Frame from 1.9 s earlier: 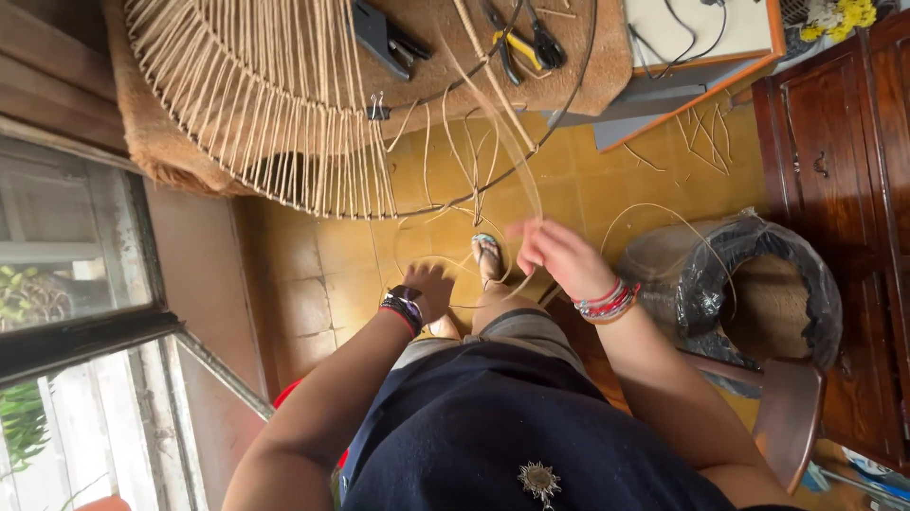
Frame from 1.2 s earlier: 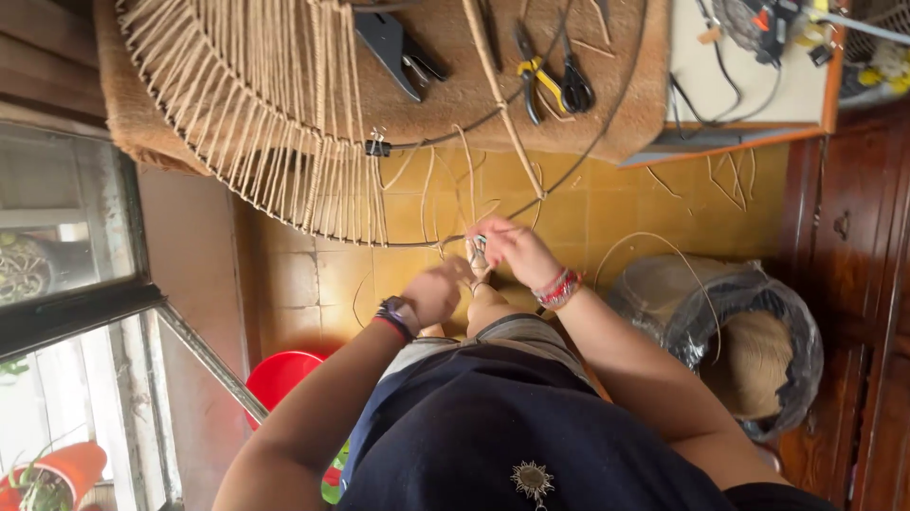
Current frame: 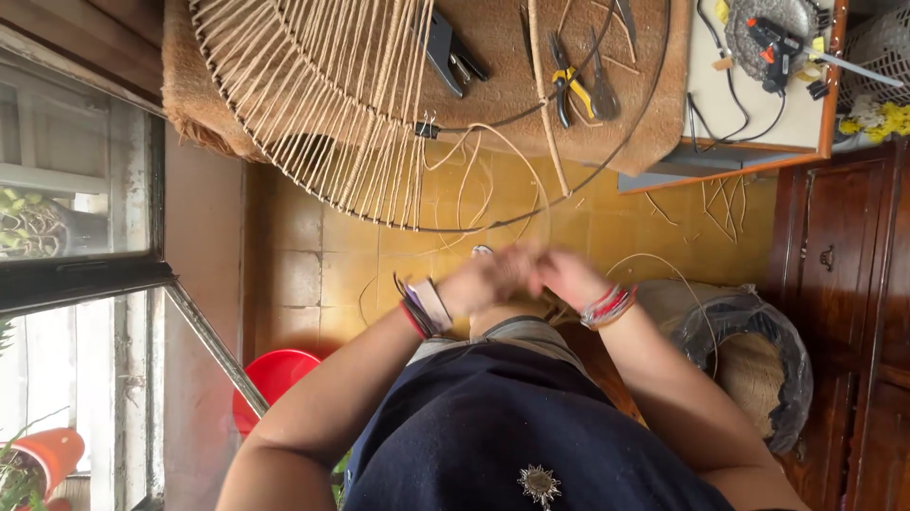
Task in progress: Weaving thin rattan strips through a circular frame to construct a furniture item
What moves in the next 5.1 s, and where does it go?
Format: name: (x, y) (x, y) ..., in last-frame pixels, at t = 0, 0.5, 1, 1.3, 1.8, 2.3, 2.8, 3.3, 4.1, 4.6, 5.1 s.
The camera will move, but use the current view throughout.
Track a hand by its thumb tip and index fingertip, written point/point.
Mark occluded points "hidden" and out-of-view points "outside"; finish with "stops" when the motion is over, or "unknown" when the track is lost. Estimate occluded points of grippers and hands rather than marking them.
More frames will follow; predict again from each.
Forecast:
long thin rattan strip: (546, 227) (535, 287) (468, 227) (468, 254) (462, 263) (487, 281) (488, 270) (514, 270) (492, 270) (525, 298) (522, 203)
left hand: (510, 268)/(523, 254) (495, 297)/(514, 310) (493, 301)/(494, 332) (466, 303)/(487, 283) (474, 314)/(480, 322) (481, 287)/(506, 263) (482, 290)/(506, 279) (493, 243)/(489, 221) (484, 256)/(503, 228) (457, 287)/(460, 283) (515, 187)/(539, 215)
right hand: (515, 244)/(499, 257) (511, 321)/(505, 322) (514, 325)/(492, 315) (512, 354)/(509, 361) (509, 343)/(497, 341) (508, 347)/(505, 353) (505, 327)/(489, 326) (535, 316)/(531, 302) (518, 298)/(513, 306) (551, 235)/(524, 229) (511, 254)/(502, 252)

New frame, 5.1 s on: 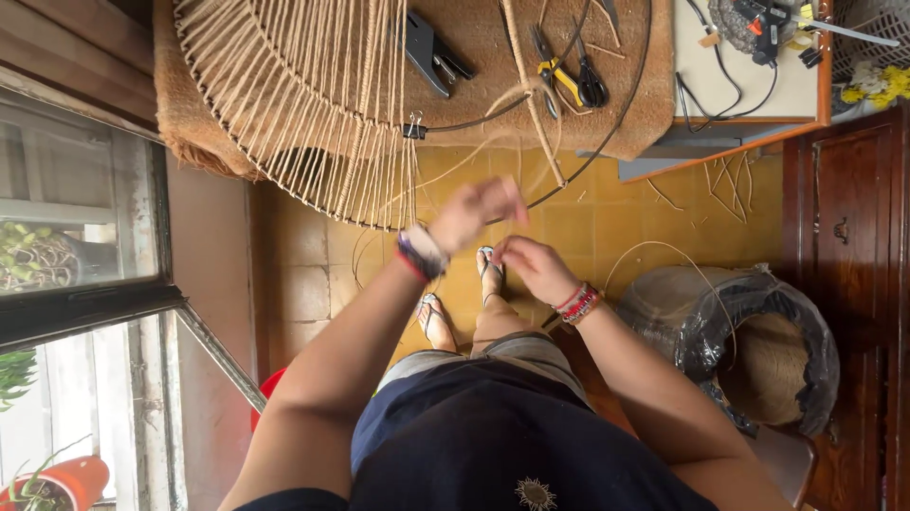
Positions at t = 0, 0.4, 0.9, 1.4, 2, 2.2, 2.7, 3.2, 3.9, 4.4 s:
long thin rattan strip: (515, 199) (561, 228) (575, 250) (578, 260) (480, 312) (527, 284) (556, 268) (522, 302) (423, 302) (439, 199)
left hand: (506, 182)/(532, 209) (469, 293)/(463, 283) (483, 335)/(472, 339) (463, 353)/(465, 333) (468, 301)/(494, 283) (467, 335)/(490, 340) (462, 350)/(461, 346) (454, 335)/(479, 333) (466, 341)/(487, 346) (430, 188)/(397, 157)
right hand: (509, 251)/(500, 250) (587, 215)/(542, 234) (584, 252)/(537, 251) (589, 268)/(544, 255) (501, 350)/(493, 353) (528, 311)/(497, 291) (550, 289)/(511, 272) (528, 303)/(498, 317) (514, 313)/(482, 277) (503, 284)/(490, 276)

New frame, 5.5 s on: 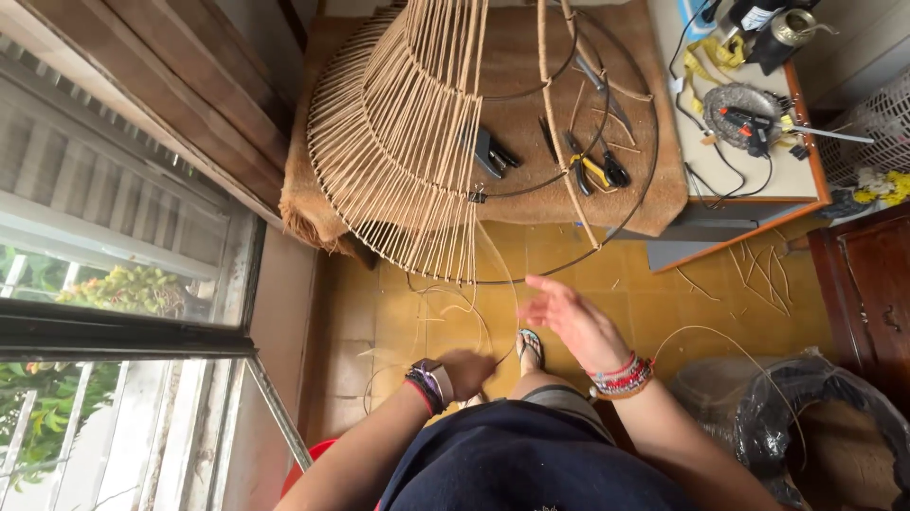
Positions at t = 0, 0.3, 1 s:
long thin rattan strip: (513, 298) (523, 321) (490, 354)
left hand: (493, 369)/(494, 367) (508, 380)/(506, 381) (397, 276)/(466, 222)
right hand: (558, 299)/(526, 281) (524, 296)/(521, 287) (648, 286)/(576, 238)

